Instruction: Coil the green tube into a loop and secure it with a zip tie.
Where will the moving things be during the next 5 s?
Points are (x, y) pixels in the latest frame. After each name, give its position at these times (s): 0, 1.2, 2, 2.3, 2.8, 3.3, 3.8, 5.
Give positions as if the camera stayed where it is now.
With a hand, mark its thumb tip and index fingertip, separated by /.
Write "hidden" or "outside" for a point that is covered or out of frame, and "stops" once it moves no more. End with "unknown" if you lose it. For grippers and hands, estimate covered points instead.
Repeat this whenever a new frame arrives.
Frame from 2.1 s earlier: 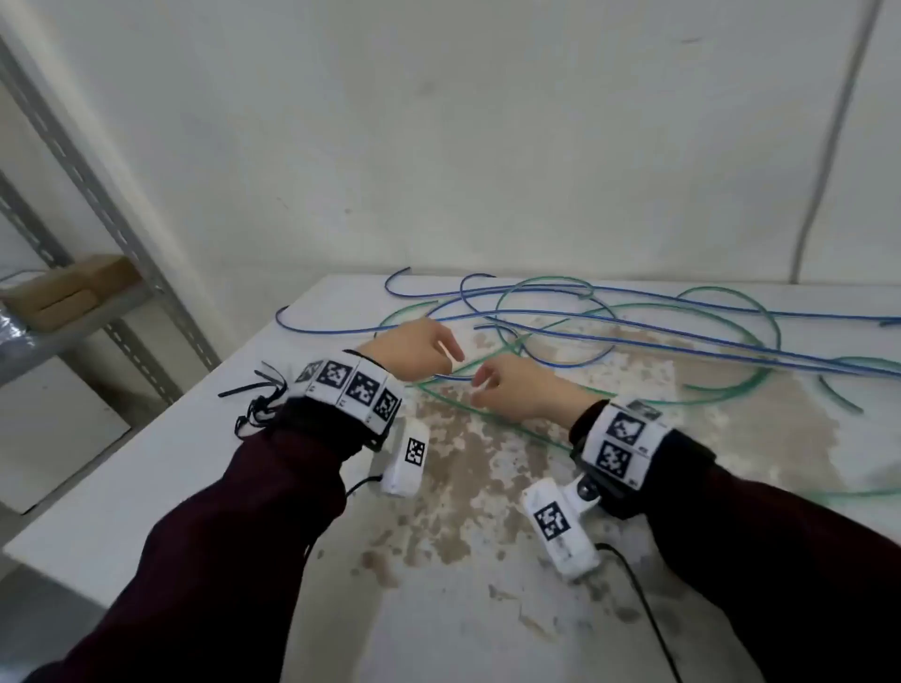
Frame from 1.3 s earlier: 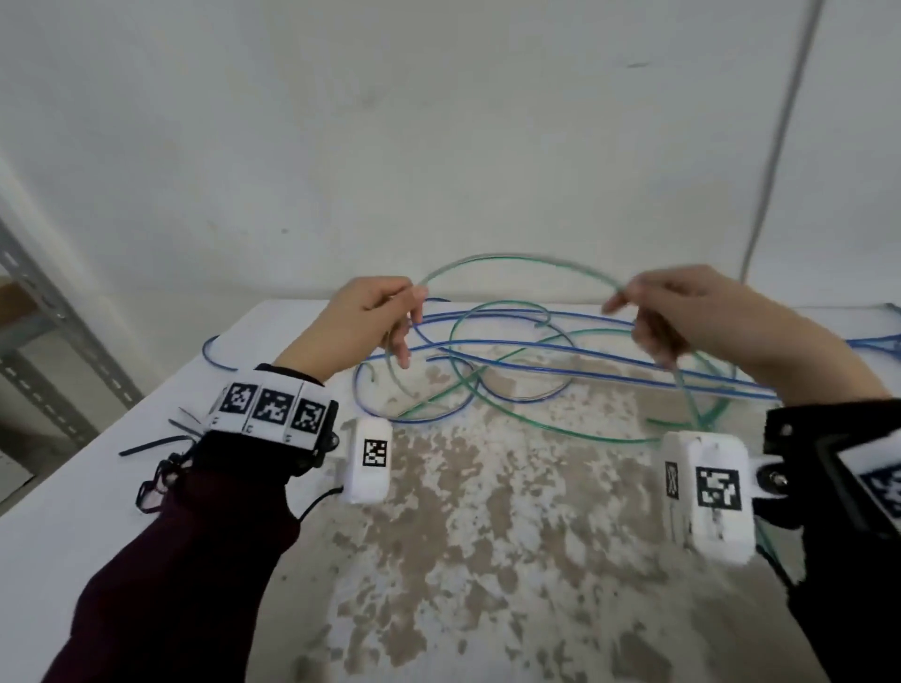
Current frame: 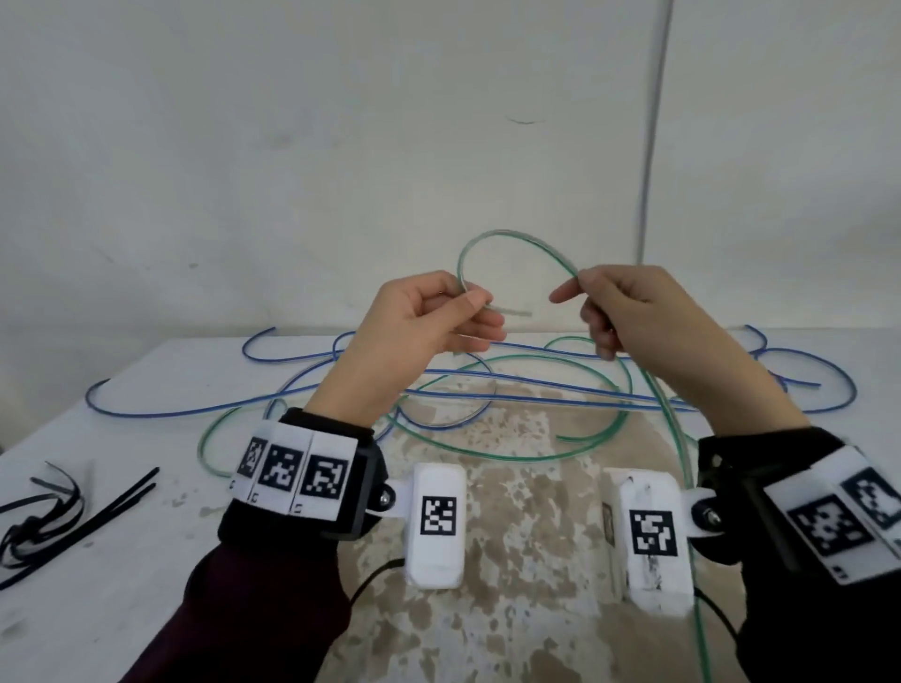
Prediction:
green tube: (662, 401) (644, 419) (635, 405) (592, 402) (618, 414) (644, 418) (578, 399) (597, 359)
left hand: (475, 297)/(486, 307) (466, 288)/(462, 313) (450, 270)/(476, 296) (464, 264)/(497, 281) (500, 297)/(502, 322) (517, 349)/(496, 347) (456, 269)/(449, 281) (478, 289)/(487, 297)
right hand: (584, 268)/(553, 302) (535, 273)/(516, 311) (548, 257)/(527, 311) (517, 268)/(499, 296) (502, 303)/(505, 340) (506, 300)/(502, 322) (500, 296)/(477, 336) (529, 279)/(503, 326)

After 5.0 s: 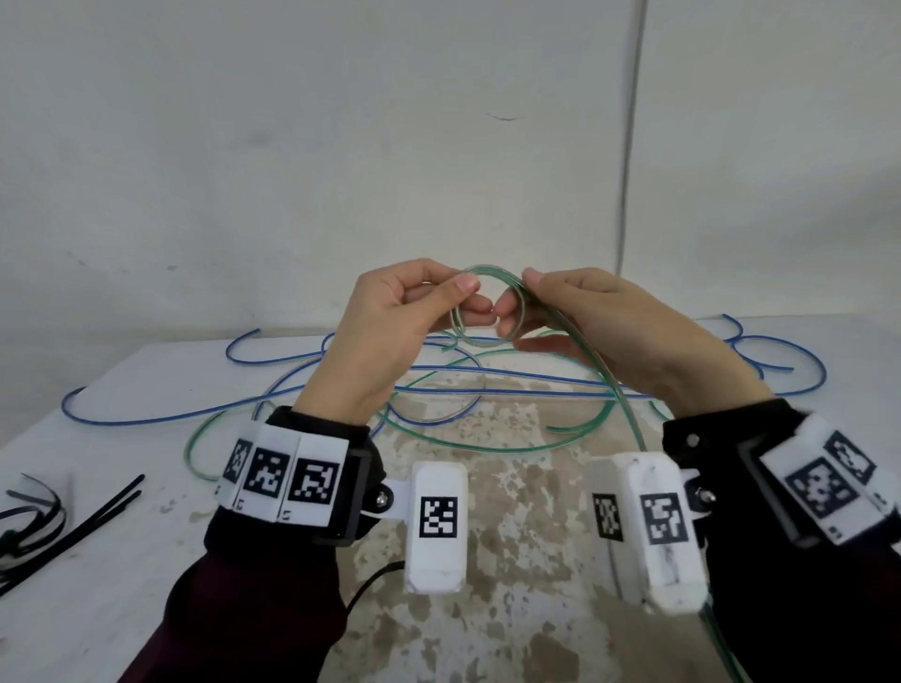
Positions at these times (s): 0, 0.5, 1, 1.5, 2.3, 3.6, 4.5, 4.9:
green tube: (586, 348) (567, 361) (534, 317) (505, 311) (532, 318) (532, 299) (536, 336) (514, 304)
left hand: (469, 282)/(478, 290) (461, 281)/(454, 317) (438, 240)/(436, 281) (433, 239)/(447, 277) (438, 253)/(452, 281) (468, 250)/(469, 278) (479, 278)/(471, 298) (465, 285)/(449, 297)
right hand: (519, 271)/(495, 318) (490, 290)/(469, 323) (514, 273)/(511, 293) (493, 278)/(473, 312) (511, 254)/(488, 288) (512, 260)/(481, 316) (520, 263)/(513, 308) (513, 286)/(490, 324)

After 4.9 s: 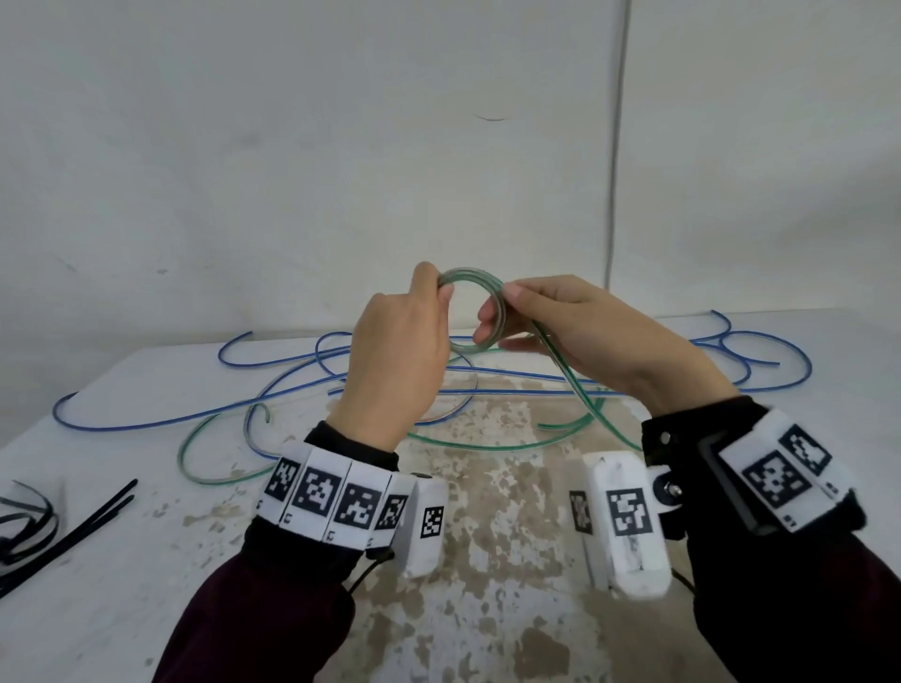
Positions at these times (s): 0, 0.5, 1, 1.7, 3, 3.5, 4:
green tube: (501, 304) (507, 307) (499, 321) (478, 349) (453, 337) (463, 302) (473, 323)
left hand: (453, 286)/(437, 297) (454, 287)/(451, 297) (477, 300)/(478, 308) (470, 316)/(472, 337) (450, 301)/(454, 329) (437, 262)/(453, 291) (455, 274)/(460, 313)
right hand: (499, 286)/(478, 324) (501, 286)/(470, 311) (514, 278)/(492, 307) (484, 301)/(477, 342) (499, 279)/(504, 317) (492, 278)/(466, 318) (493, 275)/(477, 320)

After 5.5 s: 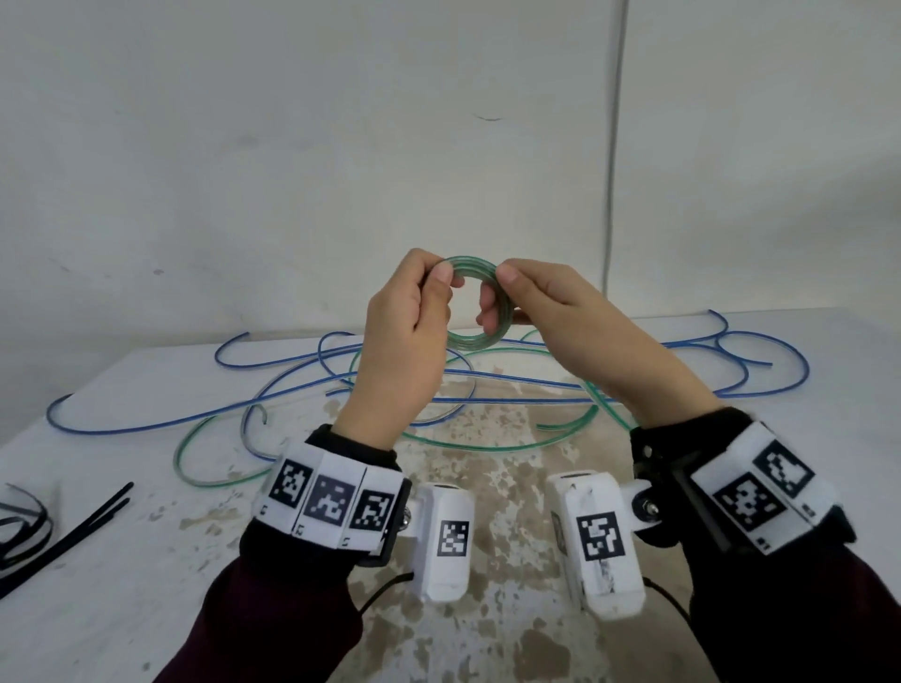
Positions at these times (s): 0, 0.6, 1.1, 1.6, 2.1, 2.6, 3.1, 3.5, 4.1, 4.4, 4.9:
green tube: (473, 303) (471, 328) (474, 310) (474, 336) (477, 322) (468, 308) (487, 289) (510, 258) (505, 331) (492, 324) (489, 332)
left hand: (445, 260)/(461, 287) (456, 281)/(453, 321) (450, 268)/(457, 305) (460, 273)/(472, 327) (462, 265)/(465, 317) (442, 255)/(443, 302) (455, 272)/(488, 279) (500, 302)/(510, 268) (476, 276)/(499, 312) (468, 269)/(475, 316) (469, 273)/(480, 321)
right hand: (498, 268)/(478, 312) (482, 277)/(465, 326) (494, 266)/(471, 312) (482, 278)/(475, 325) (491, 263)/(484, 312) (490, 255)/(485, 307) (513, 237)/(507, 283) (556, 213)/(537, 254) (505, 262)/(514, 309) (500, 257)/(484, 312) (504, 257)/(497, 305)

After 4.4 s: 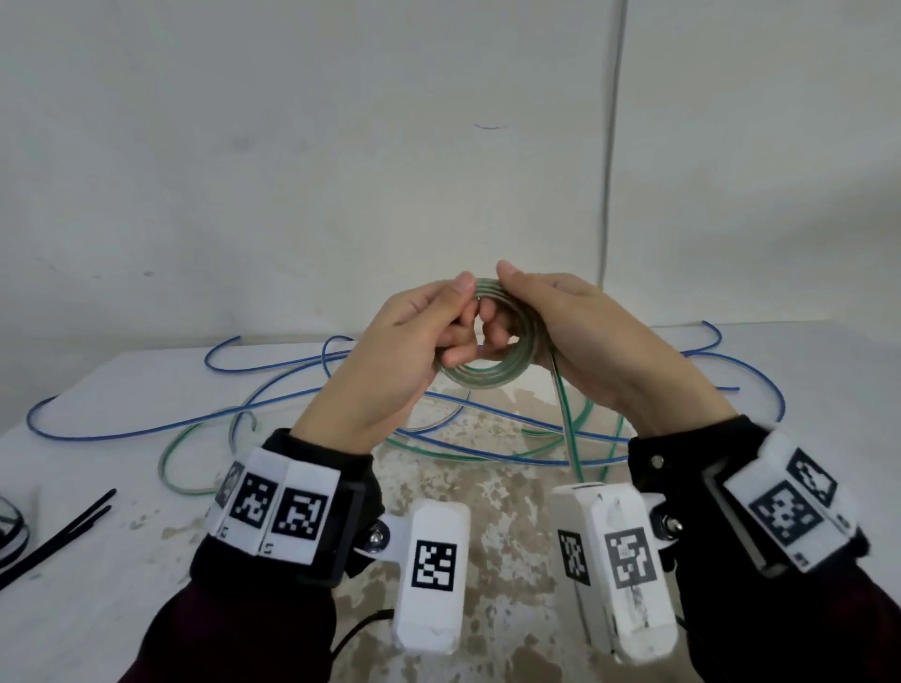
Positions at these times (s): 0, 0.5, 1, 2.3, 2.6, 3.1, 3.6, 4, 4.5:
green tube: (487, 332) (484, 341) (465, 299) (468, 356) (442, 286) (481, 335) (449, 307) (500, 346) (458, 309)
left hand: (464, 277)/(470, 325) (464, 280)/(474, 330) (420, 245)/(442, 291) (460, 294)/(463, 349) (394, 237)/(420, 282) (456, 274)/(478, 321) (409, 251)/(432, 288) (463, 293)/(487, 322) (421, 261)/(435, 304)
right hand: (496, 265)/(479, 321) (500, 265)/(492, 313) (503, 255)/(457, 296) (474, 287)/(465, 341) (491, 267)/(444, 292) (495, 269)/(475, 315) (491, 273)/(450, 316) (502, 276)/(504, 327) (502, 274)/(460, 302)

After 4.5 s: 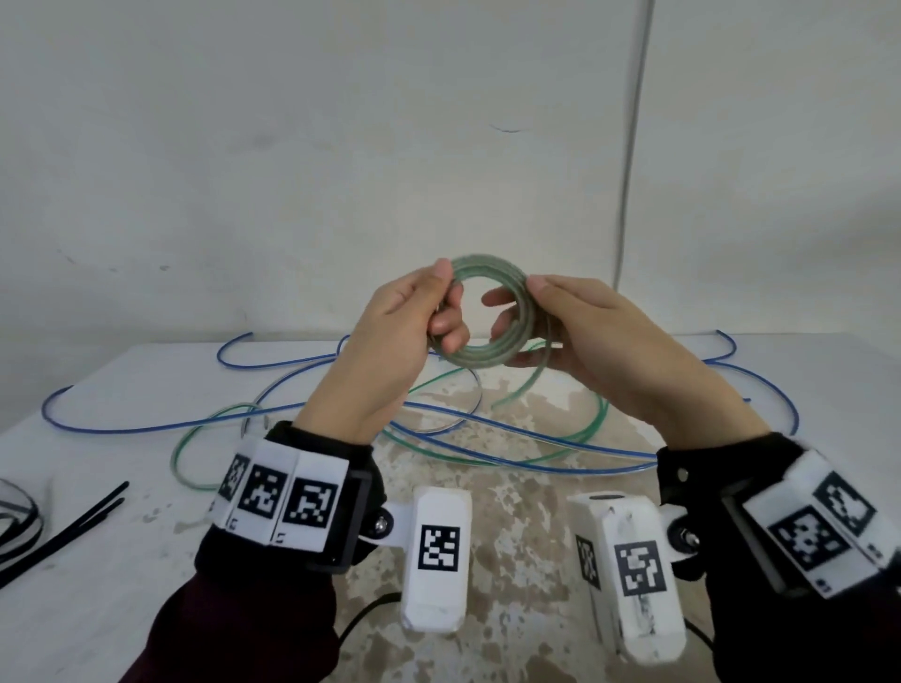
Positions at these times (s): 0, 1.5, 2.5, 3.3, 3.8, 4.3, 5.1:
green tube: (480, 311) (468, 285) (470, 352) (126, 490) (142, 500) (306, 463) (508, 378)
black zip tie: hidden hidden hidden hidden hidden (256, 380) (504, 367)
left hand: (445, 262)/(458, 306) (435, 266)/(452, 231) (455, 284)/(456, 309) (6, 515)/outside (5, 509)/outside (257, 318)/(273, 338) (480, 312)/(497, 305)
right hand: (526, 277)/(482, 304) (515, 272)/(484, 303) (492, 287)/(482, 342) (166, 409)/(147, 468) (174, 420)/(161, 480) (298, 377)/(323, 439) (506, 311)/(526, 369)

